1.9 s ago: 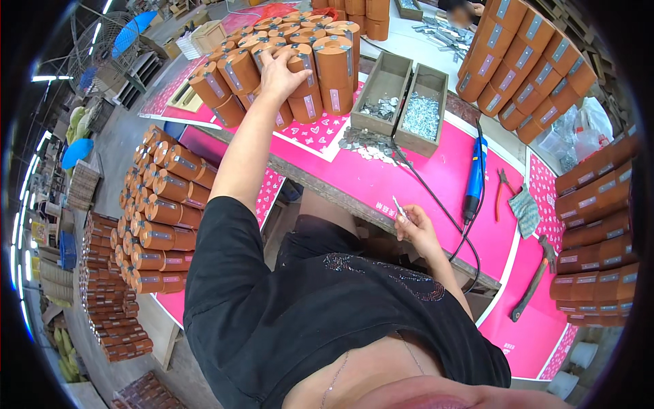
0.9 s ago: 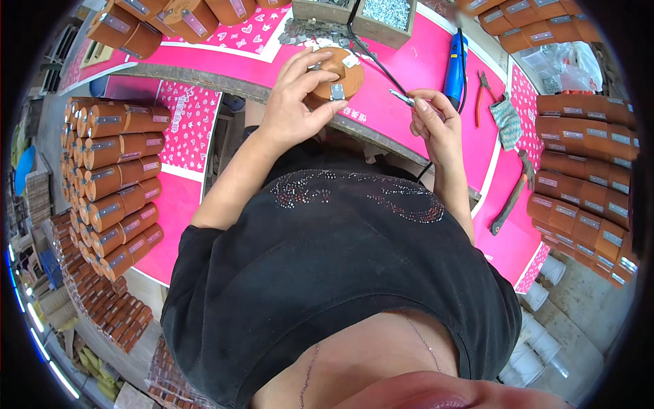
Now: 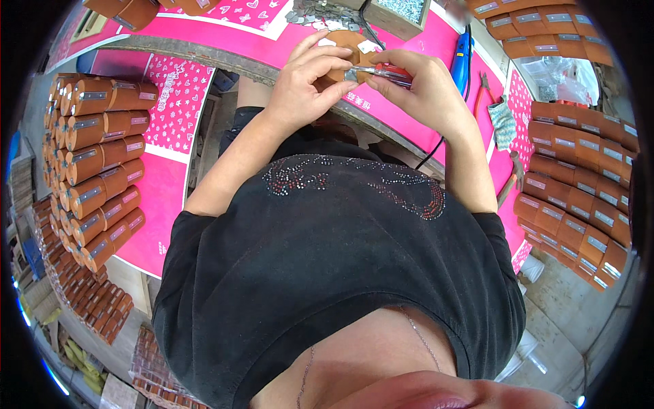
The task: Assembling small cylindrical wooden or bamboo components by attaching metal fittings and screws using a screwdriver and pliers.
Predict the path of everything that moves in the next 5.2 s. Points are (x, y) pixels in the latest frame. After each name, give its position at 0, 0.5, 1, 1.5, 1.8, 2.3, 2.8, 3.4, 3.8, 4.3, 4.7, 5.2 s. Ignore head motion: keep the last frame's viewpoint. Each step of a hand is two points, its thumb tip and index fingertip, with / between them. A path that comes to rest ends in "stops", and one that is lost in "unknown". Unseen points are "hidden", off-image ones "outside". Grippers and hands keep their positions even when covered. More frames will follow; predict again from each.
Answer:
red-handled screwdriver: (391, 75) (385, 72) (380, 67) (378, 60) (376, 55) (377, 53) (394, 58) (414, 65) (425, 69) (395, 63) (388, 60) (377, 54)
left hand: (351, 85)/(348, 67) (352, 87)/(350, 67) (350, 87)/(351, 65) (359, 82)/(352, 69) (355, 76)/(350, 70) (354, 86)/(353, 67) (341, 94)/(354, 74) (352, 83)/(351, 52) (332, 81)/(340, 53) (348, 81)/(345, 60) (353, 83)/(348, 61) (360, 79)/(355, 62)
right hand: (373, 81)/(378, 59) (374, 81)/(370, 60) (373, 71)/(367, 60) (364, 71)/(341, 61) (356, 60)/(371, 46) (359, 55)/(370, 51) (352, 66)/(362, 61) (369, 44)/(377, 46) (415, 55)/(418, 59) (384, 56)/(389, 54) (374, 56)/(379, 53) (361, 57)/(365, 50)

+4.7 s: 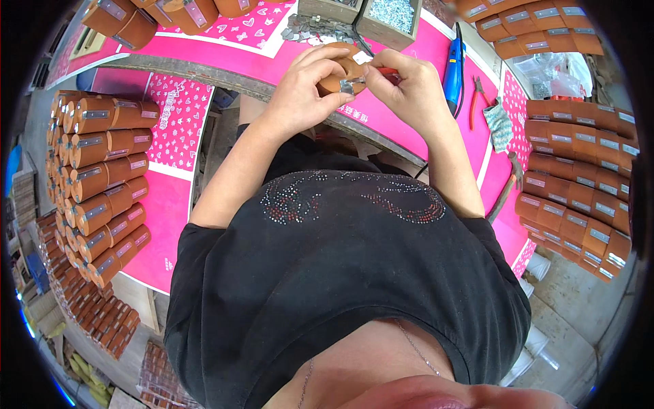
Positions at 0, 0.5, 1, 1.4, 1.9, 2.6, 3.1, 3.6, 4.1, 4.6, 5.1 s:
orange wooden cylinder with metal brackets: (344, 70) (342, 73) (341, 69) (340, 70) (334, 77) (333, 57) (340, 64) (338, 64) stops
red-handled screwdriver: (382, 74) (372, 69) (368, 64) (370, 68) (360, 66) (441, 71) (386, 66) (377, 68) (367, 63) (360, 62) (359, 55)
left hand: (349, 98)/(344, 76) (357, 93)/(351, 77) (355, 92)/(348, 78) (347, 97)/(351, 76) (342, 98)/(348, 75) (340, 80)/(329, 54) (341, 87)/(336, 72) (341, 87)/(336, 74) (343, 90)/(339, 67) (337, 90)/(342, 73) (336, 85)/(344, 66)
right hand: (368, 71)/(373, 67) (356, 73)/(360, 65) (347, 54)/(366, 57) (349, 59)/(361, 61) (339, 58)/(351, 58) (437, 48)/(437, 59) (368, 53)/(376, 56) (358, 62)/(368, 57) (348, 74)/(355, 64) (341, 71)/(349, 65) (346, 66)/(349, 60)

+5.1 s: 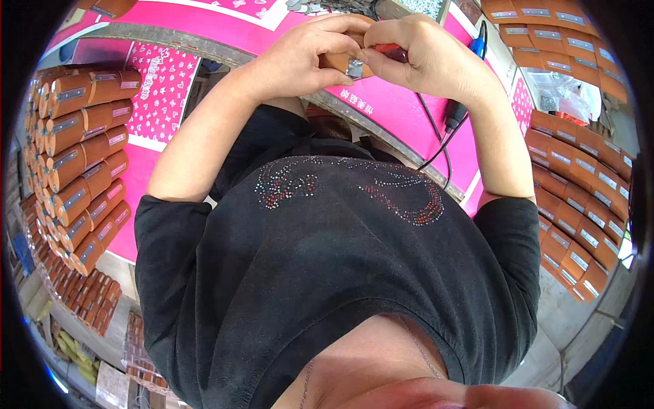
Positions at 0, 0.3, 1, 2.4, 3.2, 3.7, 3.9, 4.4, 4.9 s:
orange wooden cylinder with metal brackets: (347, 53) (345, 56) (252, 72) (94, 244) hidden hidden hidden hidden hidden
orange wooden cylinder with metal brackets: outside outside outside outside outside outside outside (343, 61) (371, 80)
red-handled screwdriver: (383, 48) (381, 52) hidden outside (371, 38) (469, 108) (475, 113) (454, 102) (426, 110)
left hand: (347, 74)/(361, 55) (346, 76)/(359, 56) (258, 105)/(254, 67) (96, 235)/(91, 242) (68, 138)/(49, 144) outside outside (338, 96)/(334, 56) (367, 117)/(374, 89)
right hand: (366, 59)/(369, 50) (364, 60)/(371, 52) (446, 8)/outside (229, 10)/(246, 1) (344, 39)/(349, 27) (458, 99)/(458, 95) (464, 104)/(464, 98) (444, 95)/(440, 88) (409, 101)/(410, 95)

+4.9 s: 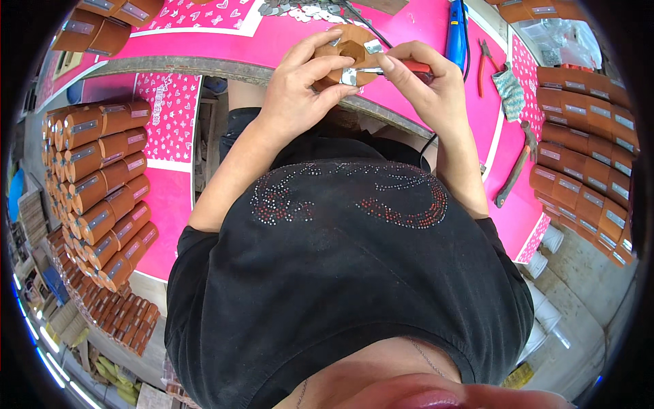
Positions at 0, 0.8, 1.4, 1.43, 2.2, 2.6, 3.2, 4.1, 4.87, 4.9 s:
orange wooden cylinder with metal brackets: (348, 57) (347, 62) (345, 54) (346, 54) (350, 60) (354, 54) (350, 52) (355, 54) (366, 51) (366, 50)
red-handled screwdriver: (403, 67) (379, 66) (370, 51) (371, 49) (374, 53) (384, 47) (399, 38) (382, 49) (385, 44) (385, 43)
left hand: (352, 92)/(349, 62) (352, 95)/(350, 64) (361, 81)/(355, 65) (361, 79)/(355, 66) (366, 92)/(356, 69) (364, 82)/(362, 60) (365, 76)/(349, 43) (371, 82)/(341, 26) (379, 80)/(346, 21) (378, 79)/(347, 20)
right hand: (381, 61)/(384, 58) (357, 74)/(356, 52) (349, 54)/(357, 45) (349, 53)/(357, 45) (357, 42)/(376, 49) (353, 44)/(368, 40) (370, 44)/(386, 38) (356, 56)/(363, 44) (361, 47)/(369, 37) (361, 47)/(368, 36)

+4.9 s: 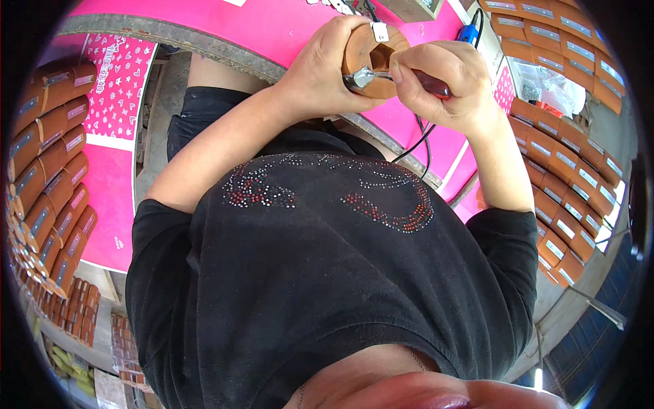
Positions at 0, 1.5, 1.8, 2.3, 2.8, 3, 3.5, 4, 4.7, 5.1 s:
orange wooden cylinder with metal brackets: (374, 59) (359, 37) (356, 33) (357, 34) (357, 37) (356, 37) (362, 44) (369, 38) (369, 47) (366, 47)
red-handled screwdriver: (419, 81) (421, 60) (412, 54) (408, 37) (400, 36) (399, 34) (409, 44) (407, 46) (428, 72) (424, 70)
left hand: (377, 96)/(373, 25) (362, 70)/(367, 36) (359, 68)/(361, 37) (362, 69)/(365, 35) (360, 65)/(363, 34) (359, 65)/(363, 36) (352, 70)/(373, 46) (370, 64)/(379, 36) (372, 81)/(367, 53) (366, 75)/(364, 55)
right hand: (389, 73)/(403, 65) (407, 49)/(410, 41) (394, 42)/(398, 36) (391, 42)/(398, 26) (369, 54)/(384, 51) (370, 42)/(389, 44) (384, 52)/(403, 49) (377, 55)/(401, 51) (411, 61)/(416, 56) (406, 61)/(412, 54)

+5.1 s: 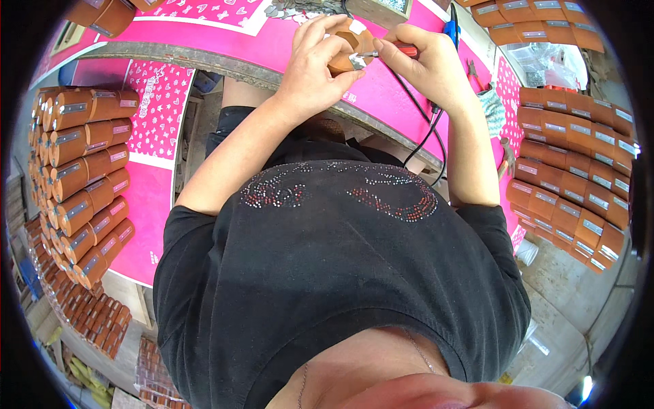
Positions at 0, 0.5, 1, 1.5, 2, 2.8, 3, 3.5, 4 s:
orange wooden cylinder with metal brackets: (350, 48) (350, 48) (347, 49) (348, 46) (346, 46) (350, 41) (322, 42) (99, 320) (88, 291)
red-handled screwdriver: (396, 51) (395, 54) (380, 44) (387, 37) (381, 37) (384, 25) (366, 18) outside (233, 24)
left hand: (358, 71)/(350, 54) (358, 71)/(351, 54) (357, 71)/(352, 50) (355, 72)/(350, 50) (354, 70)/(346, 46) (348, 72)/(347, 36) (324, 72)/(318, 41) (100, 307)/(95, 321) (87, 284)/(88, 297)
right hand: (377, 47)/(384, 43) (380, 54)/(377, 42) (365, 56)/(367, 43) (360, 36)/(377, 42) (360, 31)/(371, 32) (359, 20)/(376, 22) outside outside (204, 21)/(233, 20)

